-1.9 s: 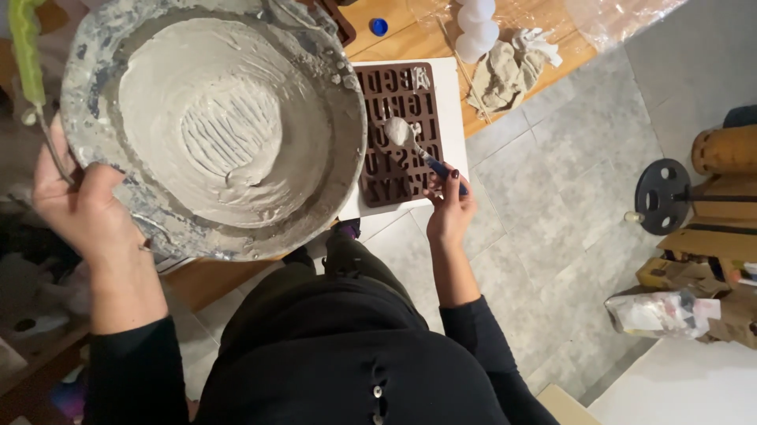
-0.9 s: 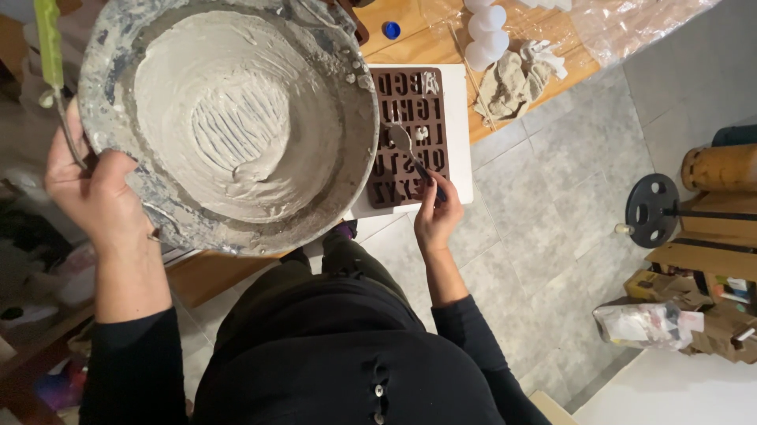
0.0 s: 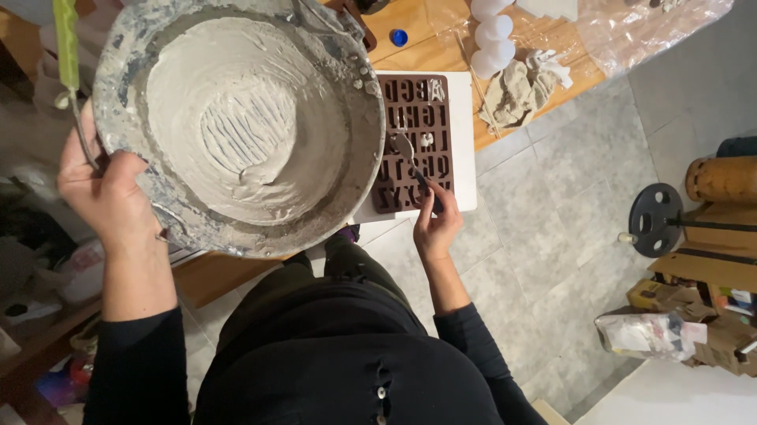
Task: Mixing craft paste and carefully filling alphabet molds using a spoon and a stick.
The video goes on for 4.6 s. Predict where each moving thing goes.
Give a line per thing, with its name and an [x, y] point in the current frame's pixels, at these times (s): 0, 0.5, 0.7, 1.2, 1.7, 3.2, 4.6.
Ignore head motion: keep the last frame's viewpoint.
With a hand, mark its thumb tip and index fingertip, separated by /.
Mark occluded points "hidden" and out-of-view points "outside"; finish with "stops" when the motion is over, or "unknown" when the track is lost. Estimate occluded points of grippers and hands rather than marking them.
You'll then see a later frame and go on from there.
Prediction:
paste-crusted bucket with green handle: [240, 118] [241, 119] [241, 119] [242, 120] [254, 116] [241, 114] [263, 115]
blue-handled spoon: [415, 169] [414, 170] [413, 169] [426, 168] [457, 170] [312, 205] [482, 173]
left hand: [138, 150]/[101, 92] [137, 153]/[101, 92] [137, 154]/[101, 91] [138, 155]/[102, 92] [148, 155]/[116, 94] [154, 168]/[122, 107] [168, 147]/[147, 83]
right hand: [431, 190]/[428, 183] [428, 188]/[425, 181] [426, 187]/[424, 181] [444, 187]/[440, 179] [487, 201]/[479, 196] [372, 216]/[350, 213] [519, 177]/[503, 178]

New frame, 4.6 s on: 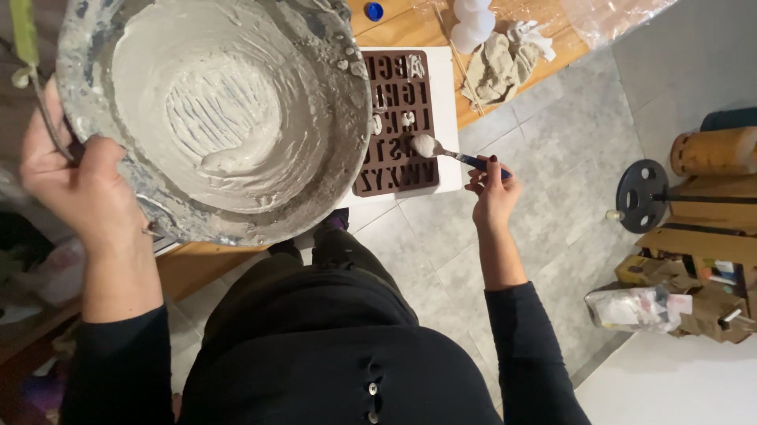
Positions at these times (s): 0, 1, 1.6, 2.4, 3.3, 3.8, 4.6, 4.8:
blue-handled spoon: [458, 156] [453, 146] [451, 146] [456, 152] [452, 152] [440, 156] [436, 164] [431, 166]
left hand: [106, 139]/[74, 67] [104, 139]/[65, 64] [101, 143]/[63, 66] [101, 136]/[59, 60] [96, 140]/[55, 65] [96, 139]/[56, 64] [99, 143]/[61, 68] [96, 142]/[57, 71]
right hand: [494, 157]/[479, 160] [485, 141]/[474, 145] [481, 141]/[471, 144] [486, 147]/[475, 150] [479, 148]/[471, 151] [461, 151]/[456, 154] [448, 165]/[447, 163] [446, 168]/[444, 165]

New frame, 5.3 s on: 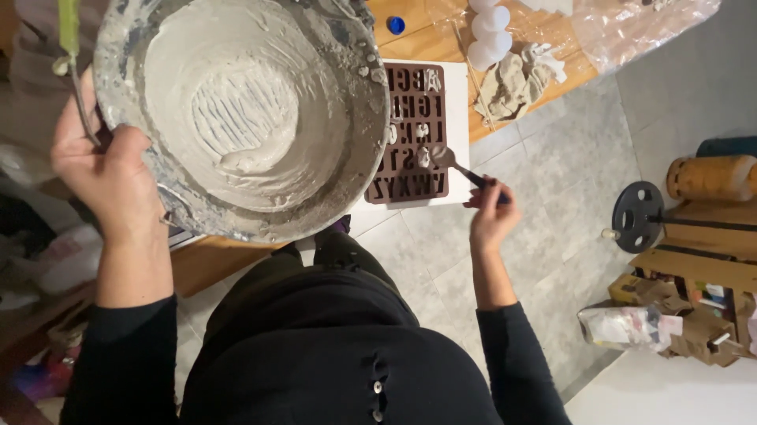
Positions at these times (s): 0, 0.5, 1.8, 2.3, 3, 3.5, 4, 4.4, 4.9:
paste-crusted bucket with green handle: [241, 103] [249, 99] [212, 81] [225, 90] [246, 103] [186, 127] [250, 135] [265, 138] [262, 129]
blue-handled spoon: [466, 172] [480, 165] [253, 175] [257, 175] [265, 174] [221, 186] [284, 146] [276, 153] [300, 161]
brown silicone alphabet mold: [405, 132] [405, 132] [407, 132] [384, 131] stops
white square board: [407, 135] [407, 135] [411, 136] [388, 135] stops
left hand: [132, 127]/[99, 57] [136, 121]/[104, 51] [99, 148]/[91, 130] unknown
right hand: [490, 182]/[483, 178] [514, 193]/[503, 190] [497, 198]/[457, 190] [490, 185]/[483, 184] [271, 192]/[289, 186] [244, 194]/[245, 187] [297, 145]/[299, 139] [305, 138]/[300, 141] [352, 155]/[334, 158]

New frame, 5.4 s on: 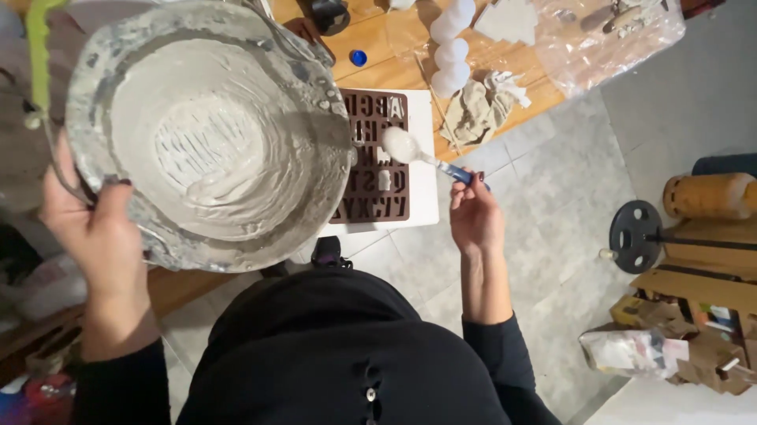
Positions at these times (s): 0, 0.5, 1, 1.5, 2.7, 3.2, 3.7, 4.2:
paste-crusted bucket with green handle: [208, 136] [214, 142] [210, 140] [213, 141] [195, 134] [167, 130] [168, 128] [175, 126]
blue-handled spoon: [435, 163] [419, 170] [403, 180] [411, 178] [227, 199] [202, 198] [205, 196] [210, 192]
left hand: [126, 171]/[82, 118] [138, 171]/[88, 123] [130, 170]/[79, 122] [133, 172]/[85, 120] [111, 172]/[64, 114] [77, 170]/[59, 133] [79, 164]/[39, 109] [88, 160]/[50, 102]
right hand: [476, 177]/[464, 172] [446, 178]/[441, 173] [414, 193]/[415, 184] [421, 191]/[421, 184] [378, 245]/[368, 244] [444, 223]/[408, 216] stops

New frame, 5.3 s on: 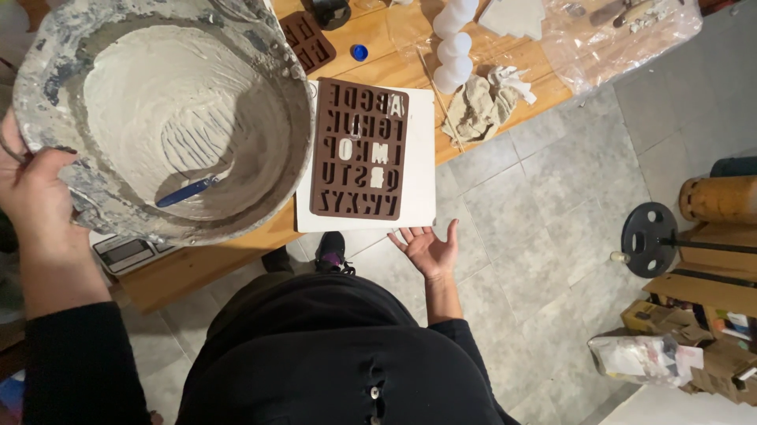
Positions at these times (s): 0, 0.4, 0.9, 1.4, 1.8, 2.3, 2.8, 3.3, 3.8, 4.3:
paste-crusted bucket with green handle: [163, 119] [167, 116] [215, 124] [233, 140] [248, 141] [252, 143] [196, 120] [173, 122] [175, 122] [181, 121]
blue-handled spoon: [199, 185] [204, 184] [217, 182] [284, 141] [277, 162] [291, 163] [435, 125] [405, 121] stops
left hand: [74, 154]/[35, 90] [75, 156]/[24, 99] [109, 166]/[60, 115] [128, 181]/[89, 131] [149, 179]/[116, 133] [161, 178]/[132, 133] [99, 152]/[60, 100] [80, 163]/[27, 102] [82, 156]/[39, 93] [90, 158]/[40, 100]
right hand: [460, 219]/[415, 206] [463, 211]/[465, 205] [248, 203]/[230, 192] [258, 144]/[260, 135] [268, 159]/[268, 155] [313, 154]/[306, 158] [463, 128]/[455, 127] [416, 119]/[417, 114] [403, 120]/[404, 114] [405, 120]/[405, 114]

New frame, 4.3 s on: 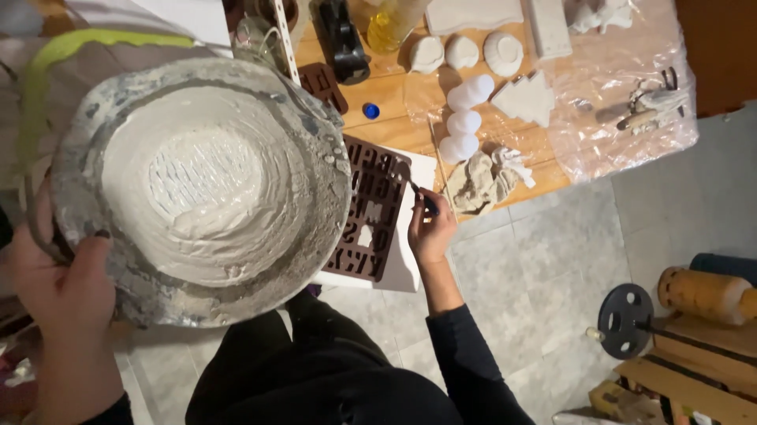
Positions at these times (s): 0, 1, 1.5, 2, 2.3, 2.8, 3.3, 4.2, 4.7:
paste-crusted bucket with green handle: [201, 189] [197, 181] [167, 165] stops
blue-handled spoon: [416, 189] [254, 249] [248, 245] stops
brown silicone alphabet mold: [358, 207] [358, 207] [358, 207] [364, 212] [366, 218] [367, 217] stops
left hand: [102, 233]/[60, 174] [82, 219]/[46, 169] [47, 309]/[42, 294] [338, 256]/[316, 223] [326, 257]/[315, 232] [327, 254]/[321, 231] [327, 253]/[322, 230] [327, 253]/[321, 232] [321, 245]/[319, 225]
right hand: [423, 195]/[424, 189] [263, 272]/[259, 261] [422, 262]/[416, 258] [415, 201]/[413, 196] [412, 194]/[412, 193] [410, 193]/[413, 194] [413, 190]/[415, 189] [427, 166]/[427, 165] [413, 227]/[412, 220]

